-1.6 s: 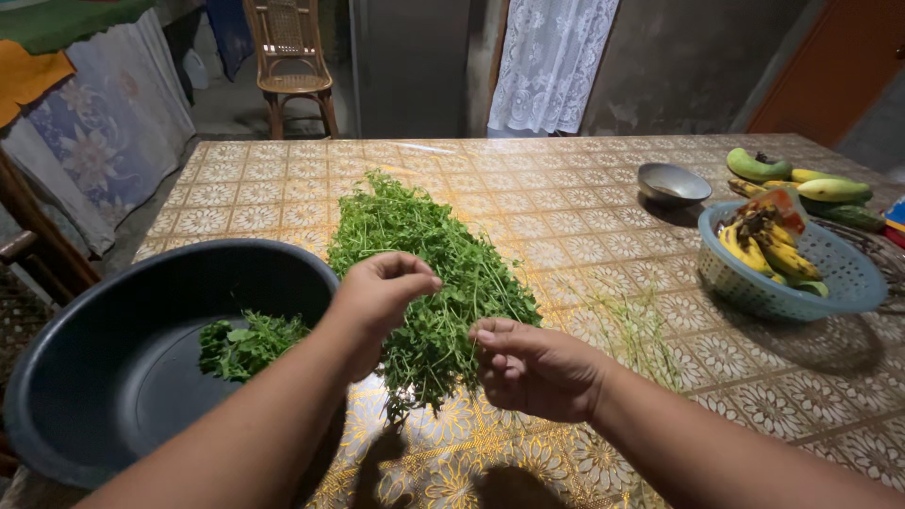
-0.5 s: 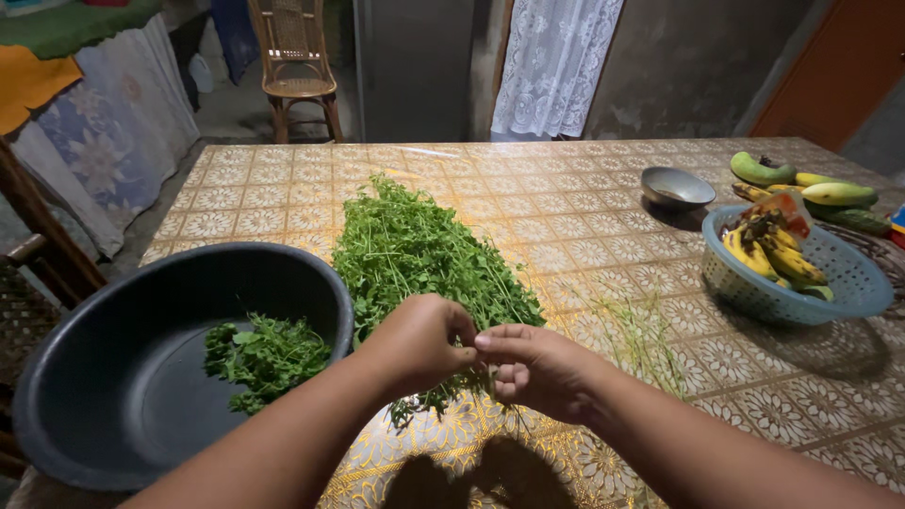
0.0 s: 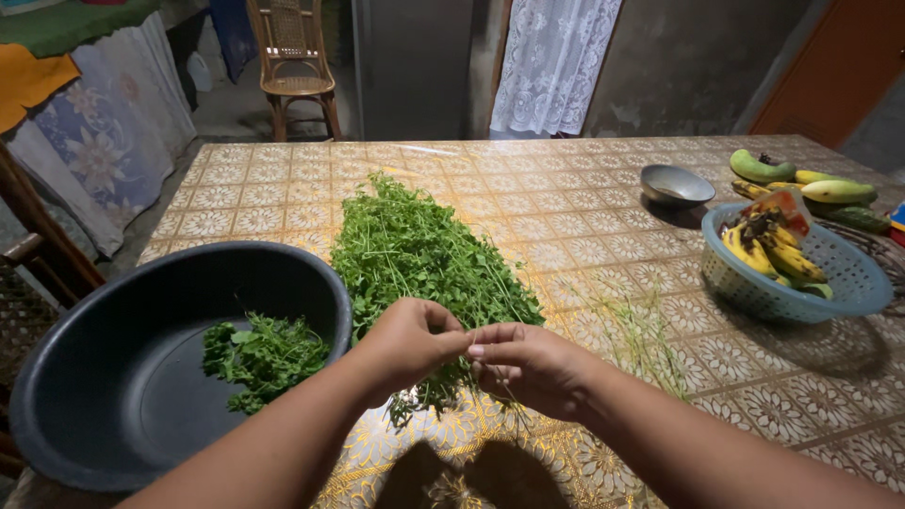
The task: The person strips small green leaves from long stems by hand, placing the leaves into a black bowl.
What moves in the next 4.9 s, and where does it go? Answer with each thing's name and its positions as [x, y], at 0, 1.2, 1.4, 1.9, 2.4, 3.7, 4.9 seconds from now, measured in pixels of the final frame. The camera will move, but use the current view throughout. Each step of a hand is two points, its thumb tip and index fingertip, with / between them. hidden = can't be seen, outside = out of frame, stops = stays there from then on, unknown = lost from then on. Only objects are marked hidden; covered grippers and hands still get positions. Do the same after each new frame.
long thin green stem: [481, 359] [475, 357] [475, 356] [485, 345] [492, 348] [480, 354] [474, 342]
left hand: [470, 341]/[463, 352] [462, 357]/[456, 345] [461, 338]/[461, 343] [431, 312]/[446, 308] [457, 307]/[461, 311] [407, 321]/[435, 317] [447, 329]/[447, 334]
right hand: [470, 350]/[465, 349] [476, 341]/[486, 349] [473, 344]/[476, 345] [487, 327]/[483, 340] [490, 331]/[496, 348] [477, 342]/[479, 349] [473, 331]/[472, 337]

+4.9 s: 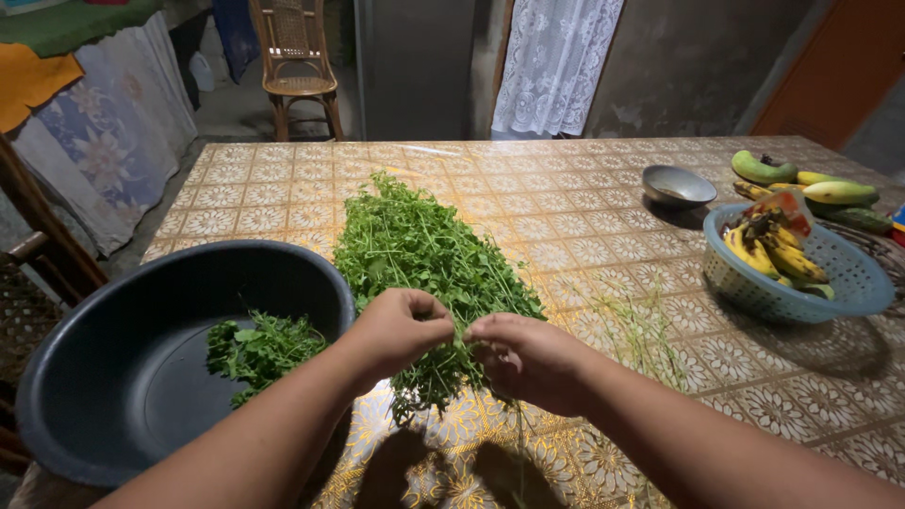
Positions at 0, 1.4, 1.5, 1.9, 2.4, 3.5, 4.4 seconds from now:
long thin green stem: [477, 342] [481, 329] [482, 332] [483, 335] [495, 330] [477, 318] [484, 324]
left hand: [450, 329]/[450, 335] [474, 310]/[471, 308] [468, 319]/[460, 317] [454, 332]/[452, 329] [314, 303]/[304, 300] [461, 308]/[459, 298] [435, 302]/[432, 300]
right hand: [476, 331]/[475, 338] [481, 325]/[475, 328] [478, 324]/[483, 324] [477, 327]/[481, 332] [482, 307]/[494, 314] [475, 309]/[473, 305] [471, 315]/[472, 320]

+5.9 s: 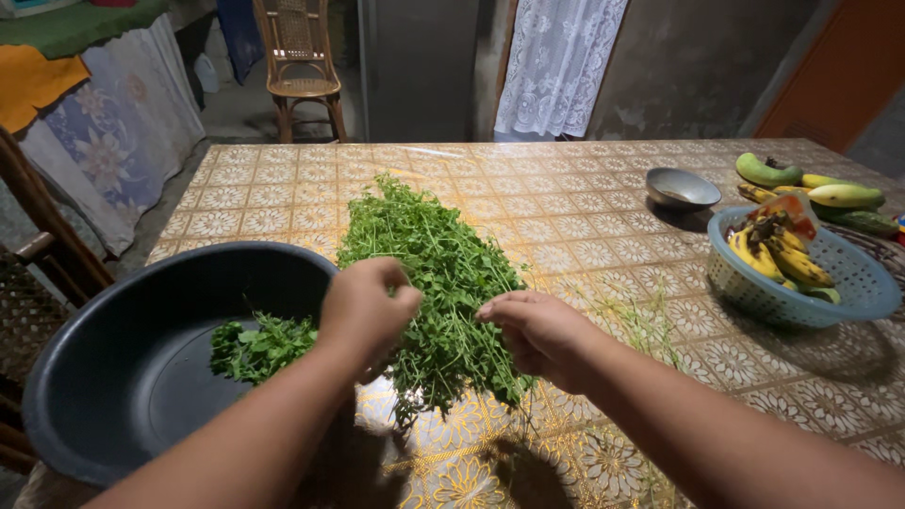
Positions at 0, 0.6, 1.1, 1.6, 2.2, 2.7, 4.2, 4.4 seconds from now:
long thin green stem: [495, 329] [503, 336] [498, 335] [479, 333] [555, 336] [641, 342] hidden hidden
left hand: [412, 286]/[404, 290] [316, 228]/[337, 228] [421, 293]/[422, 287] [395, 283]/[390, 294] [297, 329]/[295, 315] [358, 272]/[347, 258] [446, 296]/[408, 273] [406, 302]/[379, 278]
right hand: [483, 313]/[490, 317] [491, 311]/[496, 318] [484, 314]/[492, 320] [461, 317]/[464, 321] [547, 302]/[557, 308] [643, 320]/[654, 307] [463, 312]/[457, 287] [479, 287]/[497, 271]

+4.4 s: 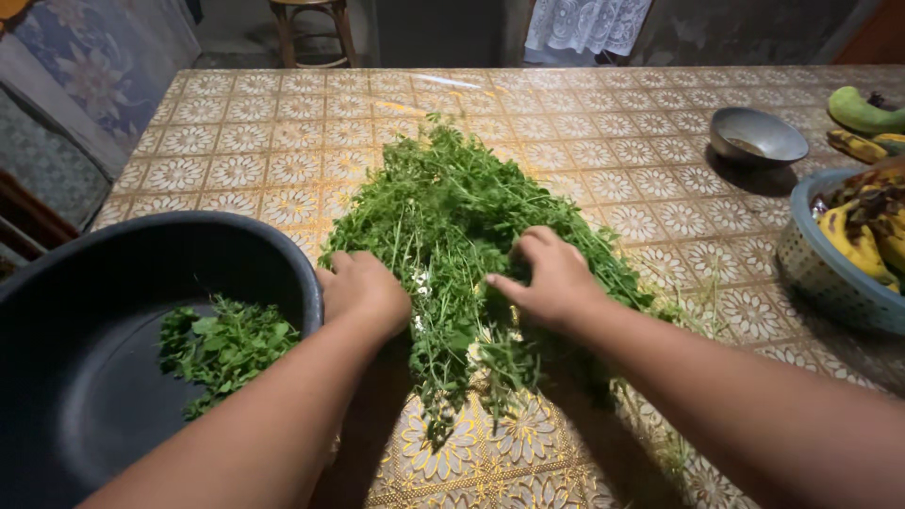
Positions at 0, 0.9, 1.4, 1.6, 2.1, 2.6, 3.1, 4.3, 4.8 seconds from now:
long thin green stem: hidden [495, 309] [418, 270] [453, 279] [409, 255] [387, 311] [426, 377] [419, 361] [424, 362]
left hand: [397, 294]/[364, 259] [494, 308]/[488, 313] [410, 207]/[430, 226] [409, 225]/[446, 235] [431, 392]/[468, 406] [378, 285]/[396, 317] [414, 405]/[435, 381] [355, 283]/[368, 279] [412, 360]/[414, 343]
right hand: [490, 278]/[515, 256] [518, 317]/[505, 279] [502, 370]/[495, 321] [474, 289]/[468, 274] [396, 123]/[370, 131] [411, 318]/[415, 314] [425, 399]/[428, 355] [437, 358]/[423, 366] [424, 362]/[424, 370]

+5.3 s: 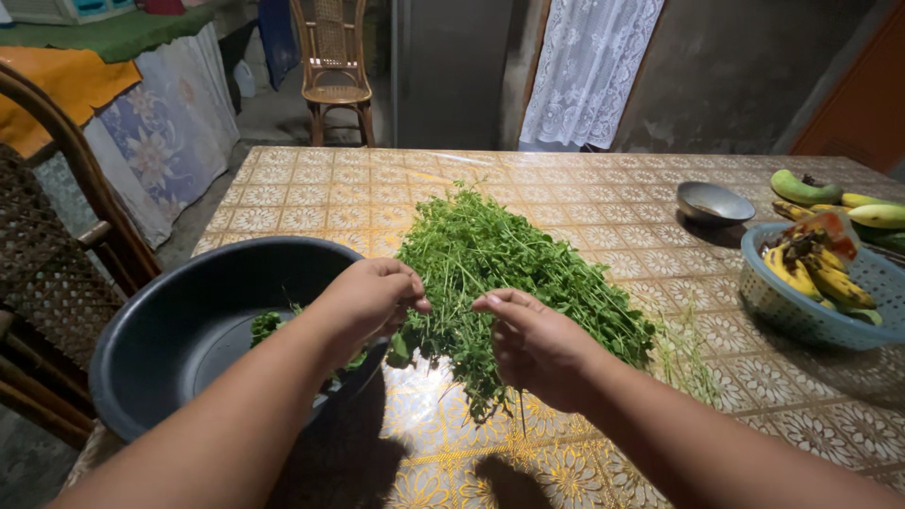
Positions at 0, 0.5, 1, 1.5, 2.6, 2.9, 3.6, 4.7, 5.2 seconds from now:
long thin green stem: [481, 308] [478, 317] [471, 303] [504, 312] [478, 301] [493, 323] [584, 363] hidden hidden
long thin green stem: hidden hidden hidden hidden hidden hidden hidden [473, 285] [476, 312]
left hand: [408, 285]/[418, 290] [420, 261]/[445, 248] [463, 304]/[452, 302] [366, 293]/[379, 295] [427, 305]/[428, 302] [393, 291]/[392, 296] [342, 307]/[331, 288] [470, 265]/[469, 257] [470, 275]/[470, 268]
right hand: [489, 301]/[480, 306] [477, 311]/[468, 323] [468, 296]/[470, 299] [497, 276]/[484, 305] [475, 301]/[501, 322] [466, 305]/[477, 331] [594, 300]/[600, 303] [556, 289]/[547, 290] [496, 311]/[487, 314]

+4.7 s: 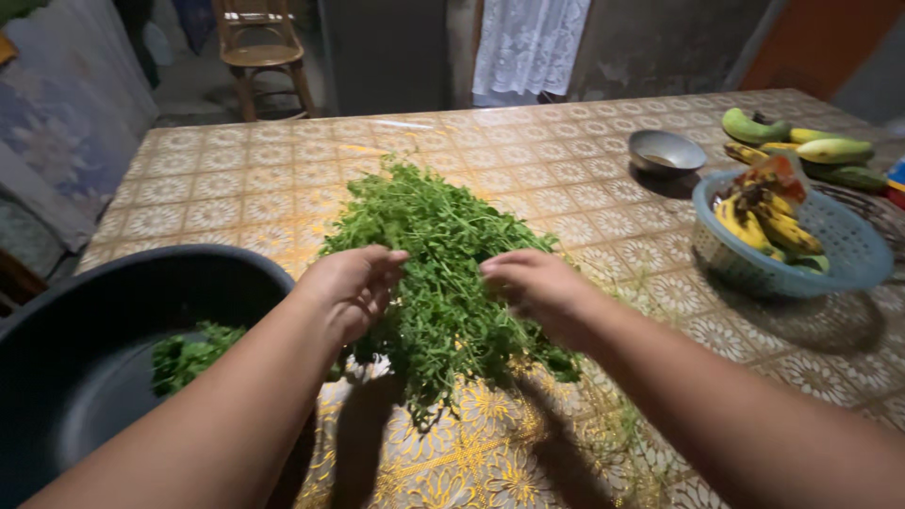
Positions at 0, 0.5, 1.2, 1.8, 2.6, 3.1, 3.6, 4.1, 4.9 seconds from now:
long thin green stem: [403, 276] [398, 315] [391, 359] [389, 366] [399, 369] [415, 369] [415, 366] [420, 363] [426, 363]
left hand: [396, 253]/[395, 243] [388, 271]/[390, 262] [390, 366]/[373, 357] [358, 332]/[373, 334] [396, 345]/[417, 329] [409, 369]/[401, 366] [407, 368]/[394, 368] [357, 304]/[372, 302] [417, 358]/[415, 354]
right hand: [494, 273]/[486, 272] [418, 315]/[409, 318] [394, 340]/[403, 343] [395, 364]/[398, 362] [401, 395]/[405, 389] [413, 385]/[403, 373] [411, 360]/[422, 356] [417, 348]/[417, 349] [420, 362]/[416, 354]

